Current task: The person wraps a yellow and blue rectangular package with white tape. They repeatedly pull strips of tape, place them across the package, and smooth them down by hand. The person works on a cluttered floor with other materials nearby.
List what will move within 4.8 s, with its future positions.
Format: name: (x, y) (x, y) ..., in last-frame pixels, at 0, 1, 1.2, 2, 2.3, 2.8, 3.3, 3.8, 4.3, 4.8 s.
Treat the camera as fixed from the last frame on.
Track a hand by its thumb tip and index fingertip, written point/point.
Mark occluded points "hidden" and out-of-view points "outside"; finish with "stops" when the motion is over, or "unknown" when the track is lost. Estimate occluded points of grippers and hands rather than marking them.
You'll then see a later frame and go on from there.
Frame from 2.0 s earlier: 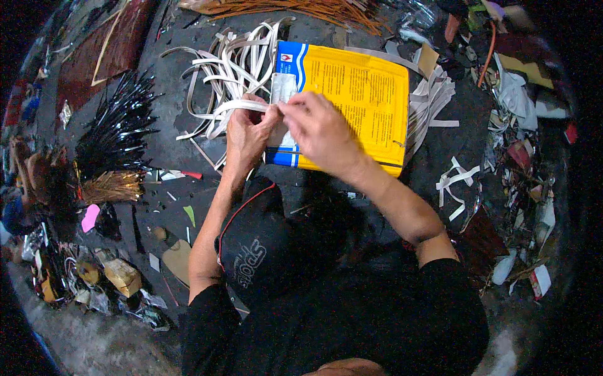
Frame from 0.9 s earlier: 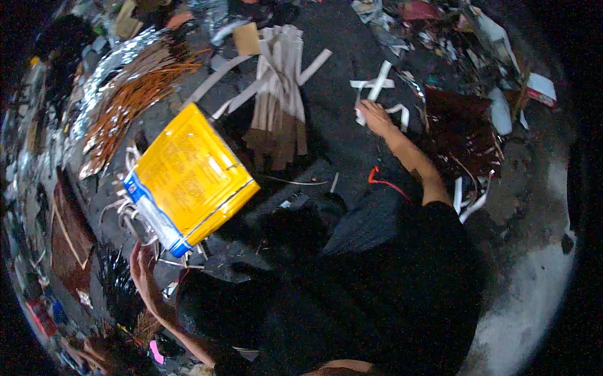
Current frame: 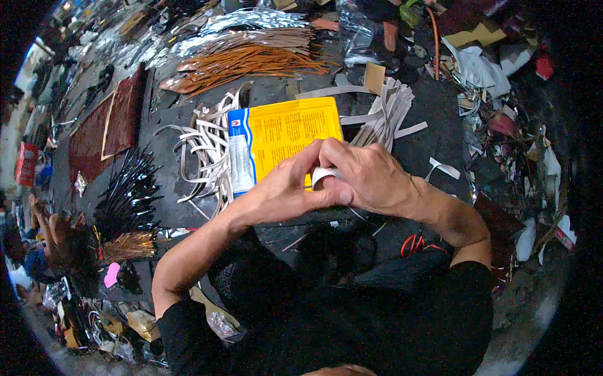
white strip: (324, 173) (289, 158) (284, 158) (300, 157) (298, 158) (298, 157) (300, 155) (293, 160) (293, 158) (287, 154)
left hand: (344, 196)/(342, 156) (232, 161)/(234, 164) (235, 159)/(234, 161) (231, 156)/(233, 160) (227, 160)/(232, 163) (229, 160)/(235, 163) (226, 161)/(230, 164) (237, 153)/(246, 161) (227, 158)/(237, 168) (228, 158)/(233, 169)
right hand: (330, 179)/(330, 163) (356, 134)/(357, 123) (263, 158)/(257, 147) (247, 166)/(240, 159) (242, 167)/(240, 158) (242, 164)/(238, 157) (244, 160)/(240, 156) (244, 160)/(241, 155) (245, 161)/(241, 155) (239, 163)/(238, 157)

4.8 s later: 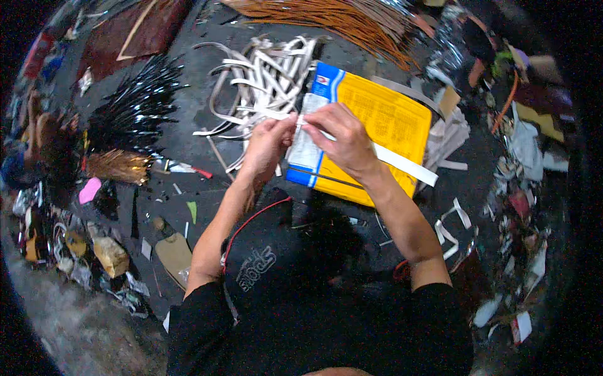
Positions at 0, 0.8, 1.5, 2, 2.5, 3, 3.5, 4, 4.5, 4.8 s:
white strip: (375, 150) (302, 120) (295, 122) (287, 122) (274, 122) (267, 120) (269, 111) (279, 115) (270, 65) hidden
left hand: (295, 114)/(294, 129) (253, 104)/(271, 113) (272, 119)/(275, 126) (259, 120)/(261, 127) (246, 119)/(248, 127) (217, 114)/(229, 120) (304, 121)/(299, 122) (271, 116)/(278, 107) (246, 92)/(246, 78) (242, 126)/(243, 112)
right hand: (310, 128)/(312, 121) (311, 130)/(314, 122) (314, 133)/(314, 125) (311, 131)/(313, 125) (309, 130)/(310, 125) (310, 133)/(309, 125) (322, 137)/(322, 128) (310, 150)/(310, 126) (482, 177)/(479, 176) (432, 222)/(435, 214)

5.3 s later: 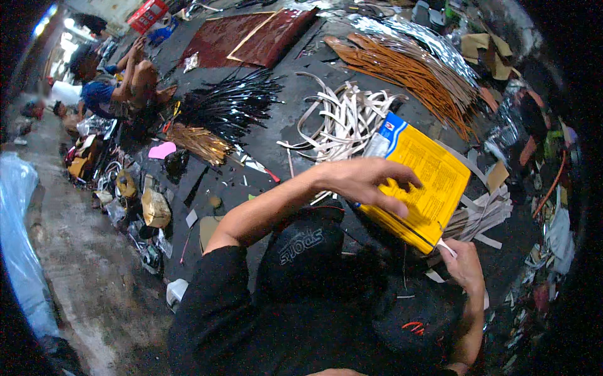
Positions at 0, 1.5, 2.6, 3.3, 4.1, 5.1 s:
white strip: (447, 247) (422, 195) (417, 189) (417, 196) (416, 190) (380, 170)
left hand: (403, 216)/(417, 185) (359, 154)/(357, 155) (361, 153)/(361, 154) (350, 152)/(352, 155) (356, 149)/(358, 157) (343, 144)/(348, 152)
right hand: (442, 248)/(447, 253) (375, 159)/(376, 155) (370, 162)/(373, 157) stops

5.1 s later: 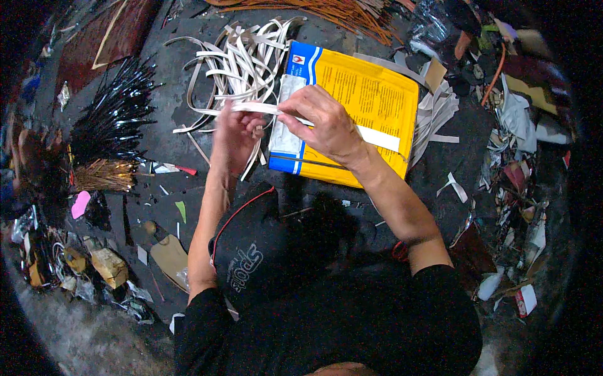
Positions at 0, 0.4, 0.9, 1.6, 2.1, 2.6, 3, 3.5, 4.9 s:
white strip: (306, 120) (274, 113) (271, 112) (262, 114) (252, 114) (239, 110) (219, 51) hidden hidden
white strip: (445, 185) (445, 185) (445, 185) (445, 185) (445, 185) (445, 185) (445, 185) (443, 179) (353, 133)
left hand: (246, 104)/(255, 110) (254, 111)/(257, 117) (266, 109)/(271, 120) (244, 112)/(248, 119) (236, 113)/(239, 121) (200, 104)/(208, 104) (196, 87)/(197, 75) (222, 123)/(223, 112) (270, 104)/(267, 106)
right hand: (285, 117)/(287, 108) (287, 123)/(289, 114) (286, 122)/(288, 114) (293, 122)/(294, 114) (291, 123)/(295, 118) (302, 135)/(296, 122) (460, 131)/(459, 130) (435, 177)/(443, 182) (399, 121)/(400, 114)

